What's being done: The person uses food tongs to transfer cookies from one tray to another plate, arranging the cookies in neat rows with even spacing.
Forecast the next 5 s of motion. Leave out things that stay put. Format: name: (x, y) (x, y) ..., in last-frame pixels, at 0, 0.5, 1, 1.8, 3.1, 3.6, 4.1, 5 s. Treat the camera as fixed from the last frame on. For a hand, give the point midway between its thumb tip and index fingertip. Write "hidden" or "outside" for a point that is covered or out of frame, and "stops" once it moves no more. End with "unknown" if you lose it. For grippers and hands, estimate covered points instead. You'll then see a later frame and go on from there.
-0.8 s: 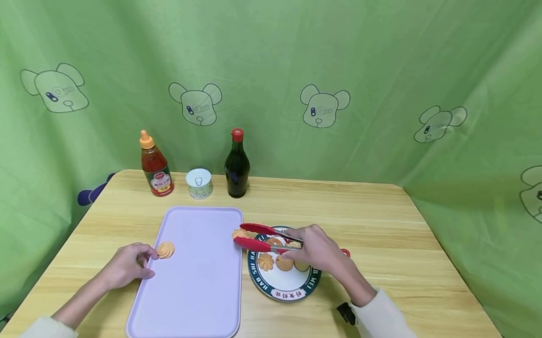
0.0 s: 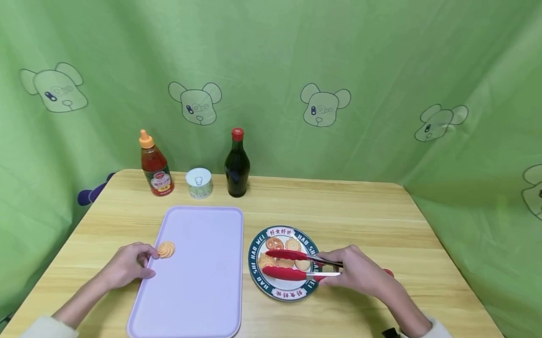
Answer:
red-tipped metal tongs: (327, 269) (336, 278) (335, 282) (298, 253) (217, 244) (209, 246) (214, 246) (285, 253)
ridged flower-shaped cookie: (269, 263) (277, 275) (277, 279) stops
round swirl cookie: (166, 250) (166, 250) (166, 250) (166, 250) (166, 250) (166, 249) (172, 249) (235, 249)
right hand: (329, 267) (337, 278) (336, 280) (301, 252) (227, 247) (219, 249) (224, 249) (287, 252)

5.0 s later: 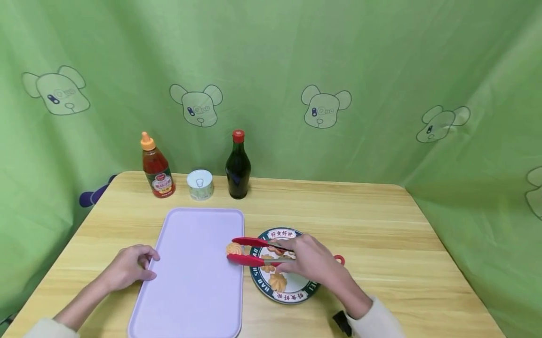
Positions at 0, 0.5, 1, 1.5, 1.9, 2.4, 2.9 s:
red-tipped metal tongs: (286, 255) (320, 262) (349, 271) (358, 280) (357, 281) (351, 259) hidden
round swirl cookie: (235, 251) (264, 255) (290, 267) (298, 278) stops
right hand: (288, 254) (321, 262) (350, 271) (358, 281) (359, 282) (358, 257) unknown

